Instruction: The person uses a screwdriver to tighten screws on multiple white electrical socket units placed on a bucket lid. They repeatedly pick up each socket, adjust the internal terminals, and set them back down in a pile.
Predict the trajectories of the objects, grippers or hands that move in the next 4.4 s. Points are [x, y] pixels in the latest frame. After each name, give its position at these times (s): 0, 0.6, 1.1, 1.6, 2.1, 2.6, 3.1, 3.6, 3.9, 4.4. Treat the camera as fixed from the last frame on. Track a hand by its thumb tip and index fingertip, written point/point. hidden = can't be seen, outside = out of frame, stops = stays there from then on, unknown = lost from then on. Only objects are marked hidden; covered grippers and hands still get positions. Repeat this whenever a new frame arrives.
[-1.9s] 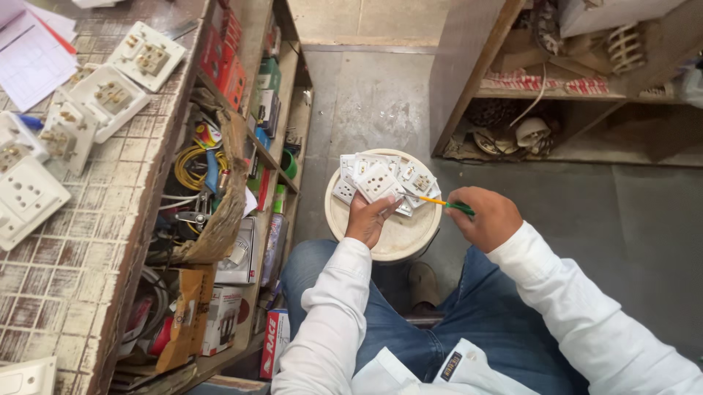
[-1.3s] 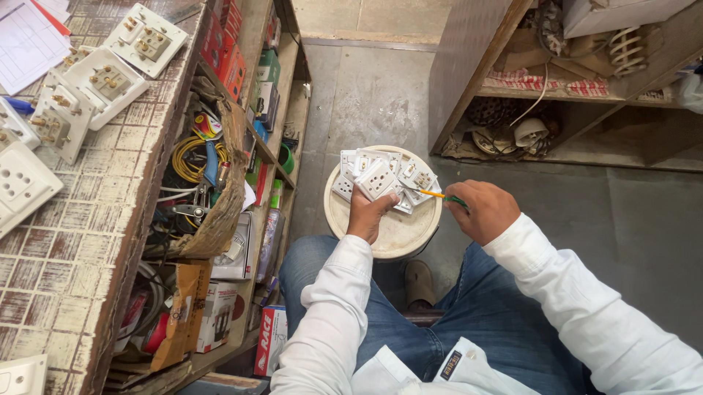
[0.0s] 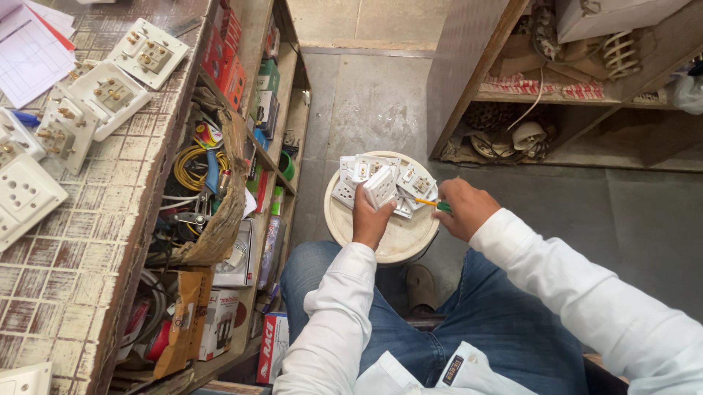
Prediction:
right hand: [434, 213]/[442, 198] [432, 207]/[445, 207] [432, 205]/[439, 200] [429, 219]/[438, 201] [432, 218]/[432, 213] [447, 200]/[436, 210] [444, 210]/[445, 198] [438, 210]/[437, 197] [433, 210]/[439, 209] [433, 212]/[439, 196]

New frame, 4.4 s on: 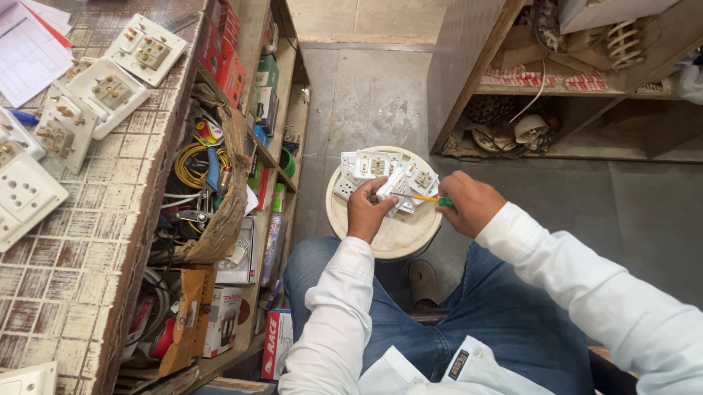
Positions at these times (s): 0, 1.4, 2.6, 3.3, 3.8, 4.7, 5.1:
green and yellow screwdriver: [431, 200] [429, 203] [433, 213] [429, 204] [425, 216] [433, 199] [430, 191]
white switch-socket unit: [391, 185] [393, 188] [397, 186] [394, 186] [390, 189] [400, 190] [406, 194]
right hand: [437, 209]/[443, 193] [439, 209]/[451, 211] [435, 223]/[441, 204] [448, 217]/[434, 199] [431, 208]/[428, 212] [443, 208]/[441, 196] [457, 205]/[440, 188]

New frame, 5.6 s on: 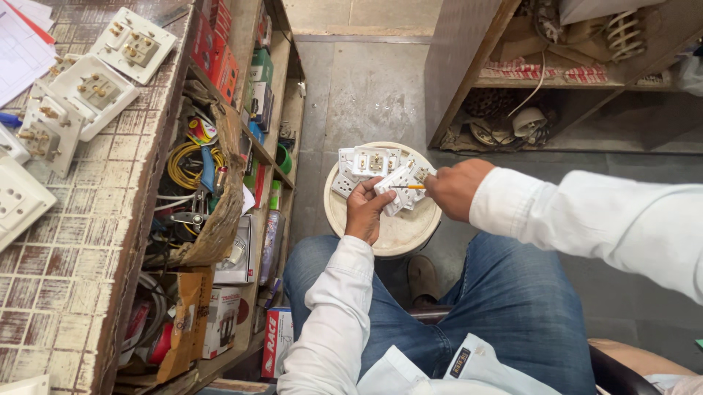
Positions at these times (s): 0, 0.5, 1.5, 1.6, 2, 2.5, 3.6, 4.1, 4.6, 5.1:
green and yellow screwdriver: [422, 187] [434, 205] [453, 180] [449, 184] [446, 187] [460, 184] [452, 183] [448, 191] [442, 194] [437, 196]
white switch-socket unit: [400, 189] [397, 185] [415, 195] [409, 198] outside outside stops
white switch-socket unit: [375, 162] [375, 162] [375, 162] [375, 162] [375, 162] [375, 162] [376, 195] [384, 199] stops
left hand: [391, 194]/[382, 177] [397, 199]/[388, 182] [409, 226]/[416, 224] [401, 223]/[403, 220] [58, 384]/[57, 389] [57, 350]/outside [365, 193]/[375, 168] [384, 193]/[380, 177] [393, 199]/[388, 178] [397, 204]/[392, 182]
right hand: [432, 196]/[438, 187] [440, 203]/[436, 218] [450, 192]/[445, 194] [448, 194]/[442, 198] [441, 195]/[439, 197] [455, 186]/[451, 192] [464, 194]/[450, 184] [463, 198]/[464, 186] [454, 200]/[454, 190] [452, 201]/[457, 192]

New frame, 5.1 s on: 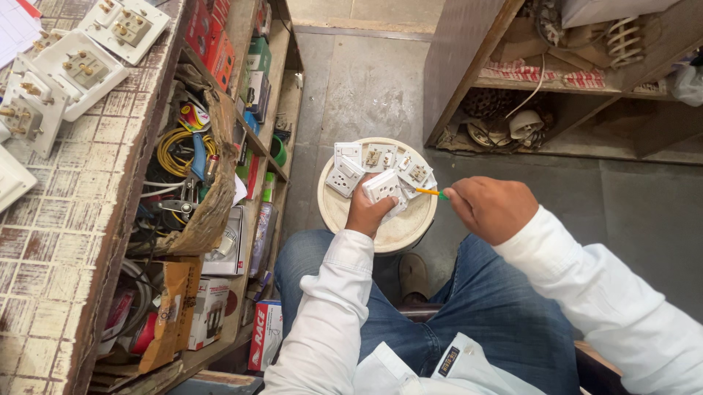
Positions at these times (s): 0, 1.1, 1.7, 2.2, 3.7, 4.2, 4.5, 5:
green and yellow screwdriver: [435, 193] [441, 201] [437, 199] [440, 200] [446, 207] [440, 195] [435, 193] [432, 192]
white switch-socket unit: [384, 194] [386, 193] [385, 192] [385, 192] [389, 195] [371, 188] stops
left hand: [394, 200]/[390, 177] [397, 203]/[391, 182] [397, 204]/[392, 185] [396, 204]/[391, 184] [399, 209]/[394, 189] [376, 192]/[367, 167] stops
right hand: [450, 198]/[455, 190] [443, 213]/[451, 194] [444, 205]/[458, 201] [443, 211]/[452, 191] [447, 201]/[453, 216] [453, 206]/[451, 191] [449, 202]/[444, 187] [446, 202]/[440, 186]

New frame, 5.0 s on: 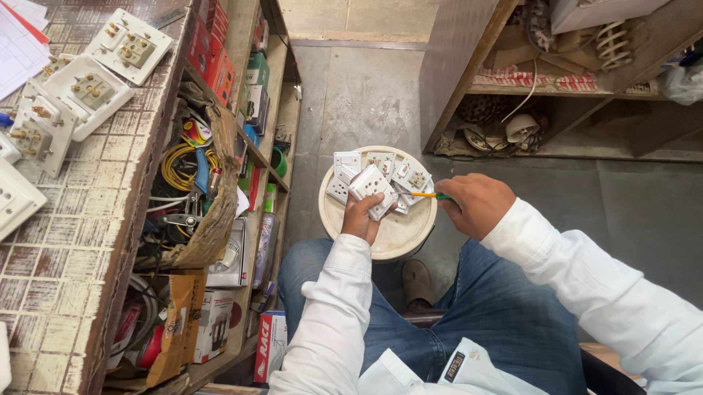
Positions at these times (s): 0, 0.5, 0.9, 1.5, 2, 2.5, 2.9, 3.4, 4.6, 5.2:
green and yellow screwdriver: [431, 195] [431, 195] [431, 195] [430, 197] [432, 195] [429, 199] [431, 203] [452, 204] [424, 195] [422, 195]
white switch-socket unit: [373, 192] [376, 192] [377, 191] [377, 190] [377, 190] [377, 189] [377, 187] [383, 186] [389, 192] [389, 193]
left hand: [380, 197]/[367, 170] [384, 199]/[373, 172] [385, 201]/[373, 172] [387, 202]/[376, 173] [386, 202]/[376, 173] [388, 204]/[378, 173] [386, 204]/[381, 174] [390, 198]/[375, 183] stops
right hand: [445, 205]/[438, 189] [437, 206]/[439, 182] [438, 205]/[444, 187] [434, 204]/[446, 191] [438, 208]/[445, 189] [429, 203]/[442, 201] [442, 215]/[443, 206] [455, 208]/[451, 210] [436, 206]/[430, 192] [435, 205]/[428, 191]

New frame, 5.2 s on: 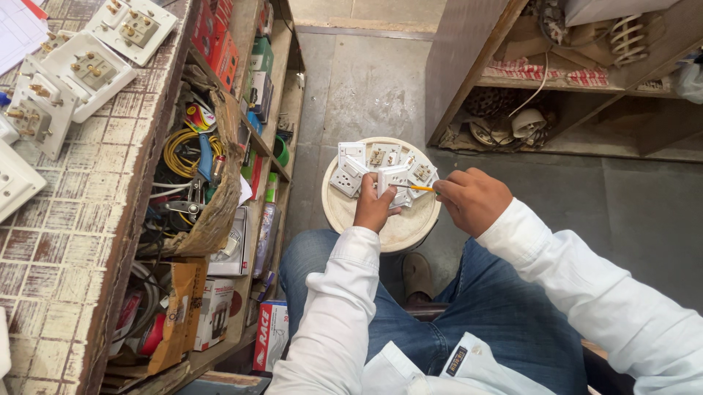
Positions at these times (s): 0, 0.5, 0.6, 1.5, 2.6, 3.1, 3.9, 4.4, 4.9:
green and yellow screwdriver: [428, 190] [429, 195] [429, 194] [430, 190] [429, 208] [449, 175] [448, 187] [441, 187] [440, 186]
white switch-socket unit: [393, 187] [391, 186] [390, 187] [391, 186] [391, 182] [413, 187] [406, 182] stops
left hand: [394, 188]/[385, 179] [394, 190]/[384, 181] [393, 190]/[384, 181] [394, 190]/[384, 181] [392, 191]/[384, 178] [405, 194]/[403, 173] [397, 184]/[396, 174] stops
right hand: [441, 200]/[435, 186] [437, 199]/[444, 197] [434, 203]/[442, 188] [434, 196]/[446, 192] [433, 205]/[427, 220] [435, 187]/[440, 183] [461, 199]/[460, 187] [457, 199]/[453, 186] [456, 197]/[448, 185]

